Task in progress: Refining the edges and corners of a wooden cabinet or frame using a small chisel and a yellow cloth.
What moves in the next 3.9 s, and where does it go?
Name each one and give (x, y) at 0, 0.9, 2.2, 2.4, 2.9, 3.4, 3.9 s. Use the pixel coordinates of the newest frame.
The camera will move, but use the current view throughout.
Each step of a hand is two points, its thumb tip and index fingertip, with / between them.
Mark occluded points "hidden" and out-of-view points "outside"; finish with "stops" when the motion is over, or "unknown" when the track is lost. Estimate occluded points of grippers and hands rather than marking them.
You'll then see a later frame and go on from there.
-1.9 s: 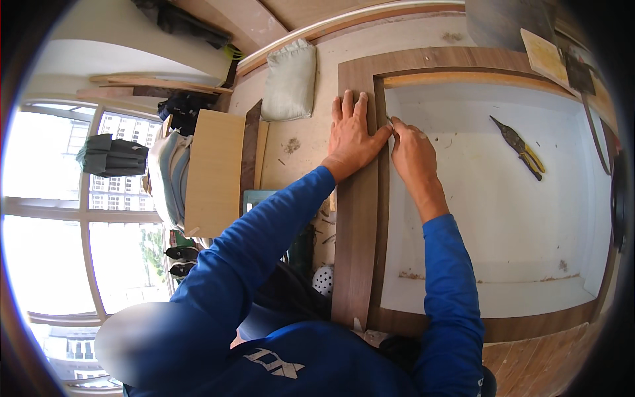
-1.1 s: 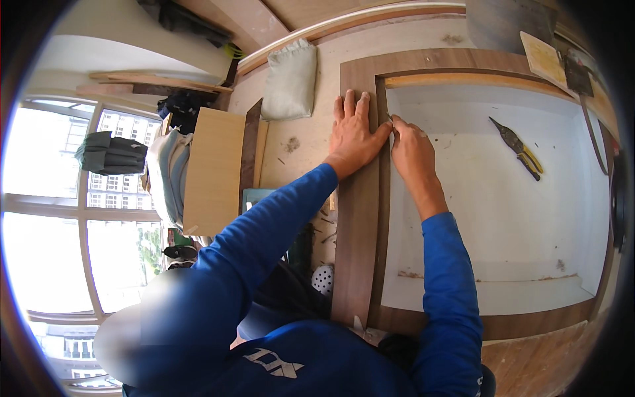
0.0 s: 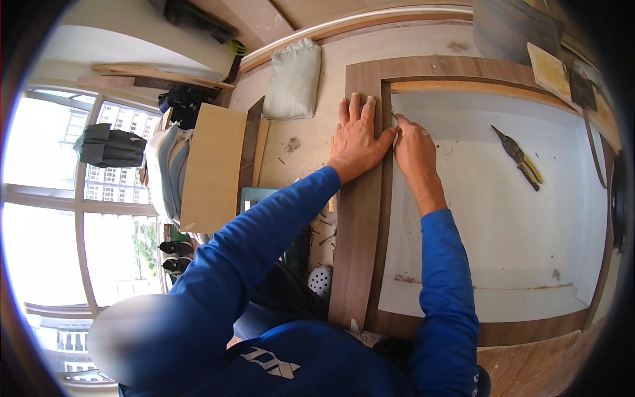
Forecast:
small dark-handled chisel: (396, 124) (398, 119) (395, 117) (396, 117) (397, 109) (397, 107) (427, 94)
left hand: (392, 132)/(368, 98) (392, 135)/(386, 111) stops
right hand: (402, 131)/(401, 116) (401, 127)/(401, 110) (401, 118)/(399, 105) (401, 119)/(400, 105) (401, 114)/(400, 102) (401, 112)/(400, 101) (423, 107)/(422, 101)

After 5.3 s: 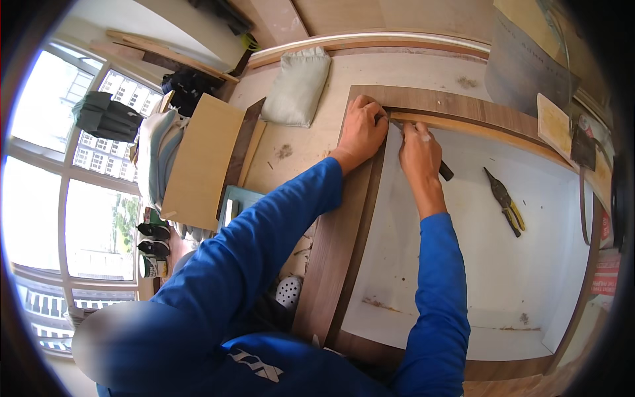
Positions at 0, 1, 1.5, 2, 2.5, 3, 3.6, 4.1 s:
small dark-handled chisel: (440, 166) (445, 166) (447, 163) (449, 159) (450, 155) (449, 151) (447, 172) (401, 163)
right hand: (410, 137)/(409, 136) (409, 133)/(409, 133) (407, 131)/(408, 130) (411, 132)/(409, 132) (409, 129)/(408, 130) (407, 127)/(406, 129) (408, 131)/(410, 134) (391, 136)/(393, 128)

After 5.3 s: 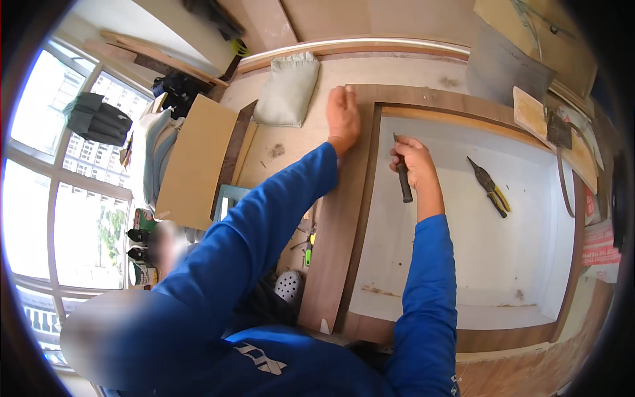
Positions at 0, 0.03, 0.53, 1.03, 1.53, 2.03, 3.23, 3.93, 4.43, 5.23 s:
small dark-handled chisel: (402, 171) (396, 168) (400, 169) (380, 155) (373, 119) (380, 121) (429, 127) (432, 141) (433, 139) (430, 124)
left hand: (349, 91)/(347, 94) (331, 89)/(328, 89) (378, 141)/(376, 121) (359, 98)/(354, 99) (365, 140)/(369, 125) (369, 143)/(375, 127) (371, 143)/(375, 129) (373, 142)/(377, 128) (374, 142)/(378, 129) (377, 139)/(376, 131)
right hand: (397, 137)/(395, 132) (390, 137)/(388, 132) (399, 141)/(399, 135) (382, 132)/(381, 120) (378, 125)/(377, 115) (384, 125)/(383, 115) (407, 115)/(403, 106) (395, 117)/(398, 117) (392, 115)/(395, 117) (421, 125)/(425, 127)

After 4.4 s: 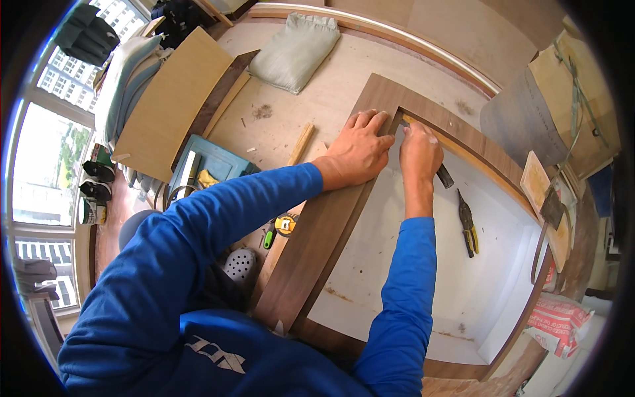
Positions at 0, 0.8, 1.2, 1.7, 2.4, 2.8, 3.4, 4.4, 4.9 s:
small dark-handled chisel: (439, 167) (444, 155) (448, 161) (444, 168) (439, 185) (428, 209) (210, 119) (215, 162) (215, 162)
long metal-faced edge trimming plane with teal blade: (189, 174) (189, 174) (189, 174) (189, 174) (189, 174) hidden hidden (206, 174) (173, 128)
left hand: (384, 150)/(392, 138) (389, 149)/(390, 140) (396, 112)/(392, 106) (375, 153)/(388, 153) (355, 160)/(361, 165) (354, 206)/(365, 205) (220, 124)/(223, 137) (211, 163)/(202, 161) (180, 139)/(171, 136)
right hand: (410, 128)/(411, 131) (437, 152)/(438, 154) (439, 153)/(438, 159) (440, 165)/(438, 174) (436, 167)/(436, 182) (429, 167)/(425, 175) (314, 110)/(317, 109) (299, 174)/(298, 170) (280, 158)/(273, 166)

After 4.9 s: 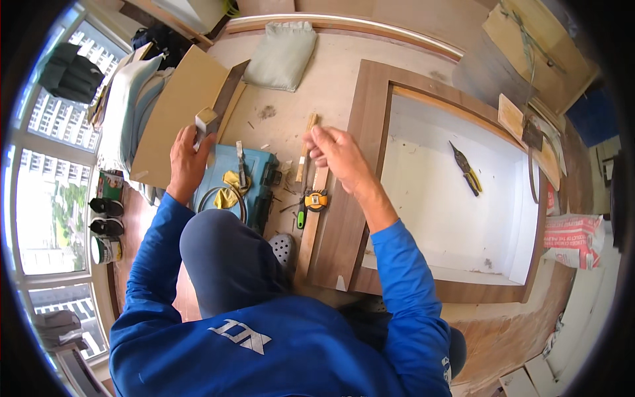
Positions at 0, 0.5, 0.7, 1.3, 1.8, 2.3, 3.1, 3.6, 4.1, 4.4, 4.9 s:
long metal-faced edge trimming plane with teal blade: (201, 131) (360, 103) (430, 121) (401, 90) (401, 95) (402, 112) (396, 164) (401, 134) (400, 98) (403, 115) (399, 156)
left hand: (212, 138)/(201, 138) (361, 141)/(383, 135) (425, 90)/(450, 75) (374, 106)/(362, 87) stops
right hand: (317, 128)/(306, 141) (411, 113)/(365, 102) (443, 126)/(418, 115) (399, 100)/(397, 96) (401, 105)/(399, 101) (401, 124)/(399, 120) (394, 176)/(392, 172) (399, 144)/(398, 138) (401, 107)/(400, 103) (403, 127)/(401, 122) (396, 168)/(394, 160)

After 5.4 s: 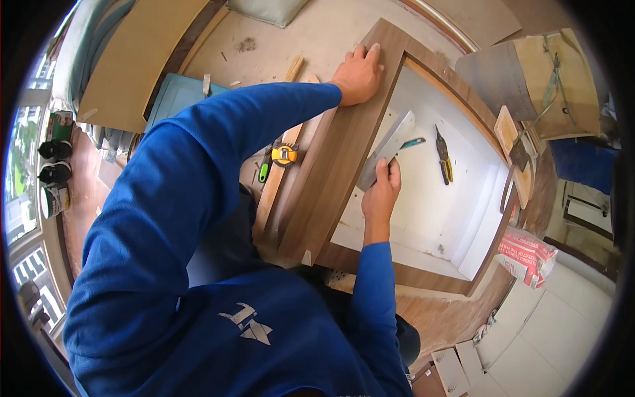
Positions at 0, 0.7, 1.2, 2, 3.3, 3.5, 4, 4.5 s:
long metal-faced edge trimming plane with teal blade: (388, 148) (399, 103) (376, 164) (414, 77) (378, 154) (379, 154) (367, 185) (413, 69)
right hand: (383, 159)/(382, 148) (393, 112)/(390, 106) (371, 178)/(370, 167) (409, 81)/(407, 77) (372, 167)/(372, 156) (373, 166)/(371, 156) (359, 195)/(359, 183) (408, 75)/(405, 70)

